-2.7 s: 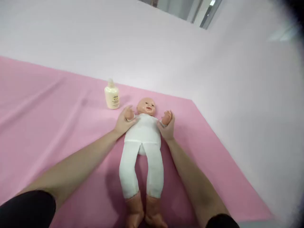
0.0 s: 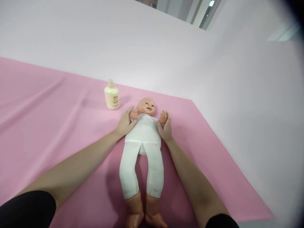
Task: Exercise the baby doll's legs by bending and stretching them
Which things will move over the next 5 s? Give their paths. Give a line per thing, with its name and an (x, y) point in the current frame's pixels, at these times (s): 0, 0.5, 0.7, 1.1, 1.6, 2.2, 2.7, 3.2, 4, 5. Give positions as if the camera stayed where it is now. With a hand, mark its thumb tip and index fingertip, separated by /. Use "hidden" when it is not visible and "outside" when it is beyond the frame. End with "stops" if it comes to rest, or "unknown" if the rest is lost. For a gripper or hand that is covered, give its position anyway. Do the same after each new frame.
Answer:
left hand: (138, 119)/(133, 106) (132, 116)/(132, 107) (132, 116)/(130, 105) (139, 121)/(134, 105) (132, 116)/(130, 105) (138, 121)/(132, 104) (134, 115)/(128, 103) (133, 116)/(131, 106) (132, 114)/(130, 104) (129, 115)/(129, 117)

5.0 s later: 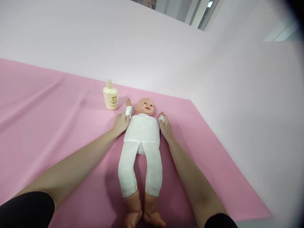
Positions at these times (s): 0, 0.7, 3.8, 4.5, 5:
left hand: (129, 115)/(128, 117) (132, 114)/(123, 104) (128, 110)/(126, 109) (137, 127)/(145, 122) (133, 115)/(133, 111)
right hand: (160, 119)/(161, 113) (153, 124)/(161, 111) unknown

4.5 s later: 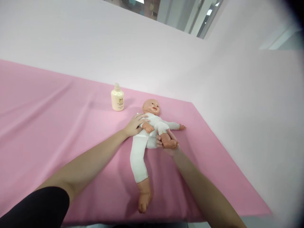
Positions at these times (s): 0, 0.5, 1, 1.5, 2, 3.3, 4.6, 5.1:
left hand: (143, 127)/(149, 122) (139, 115)/(138, 111) (136, 113)/(134, 111) (141, 125)/(149, 120) (132, 109)/(130, 109) (145, 121)/(143, 117) (147, 127)/(149, 122) (135, 113)/(133, 107)

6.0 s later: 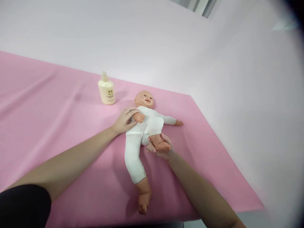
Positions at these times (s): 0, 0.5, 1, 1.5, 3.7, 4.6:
left hand: (138, 121)/(140, 113) (135, 114)/(133, 107) (131, 110)/(130, 106) (137, 120)/(139, 112) stops
right hand: (159, 132)/(149, 141) (160, 140)/(147, 148) (159, 157)/(142, 163) (159, 138)/(147, 146) (157, 139)/(145, 148) (157, 143)/(144, 151)

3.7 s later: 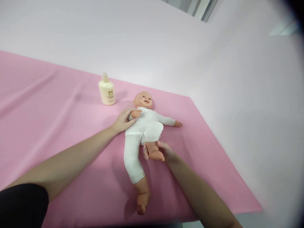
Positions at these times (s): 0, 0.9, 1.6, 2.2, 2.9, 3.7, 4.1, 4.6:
right hand: (156, 140)/(144, 149) (156, 144)/(143, 152) (158, 137)/(146, 147) (155, 133)/(146, 144) (156, 144)/(144, 152) (155, 142)/(144, 150) (153, 150)/(140, 154) (152, 149)/(142, 153)

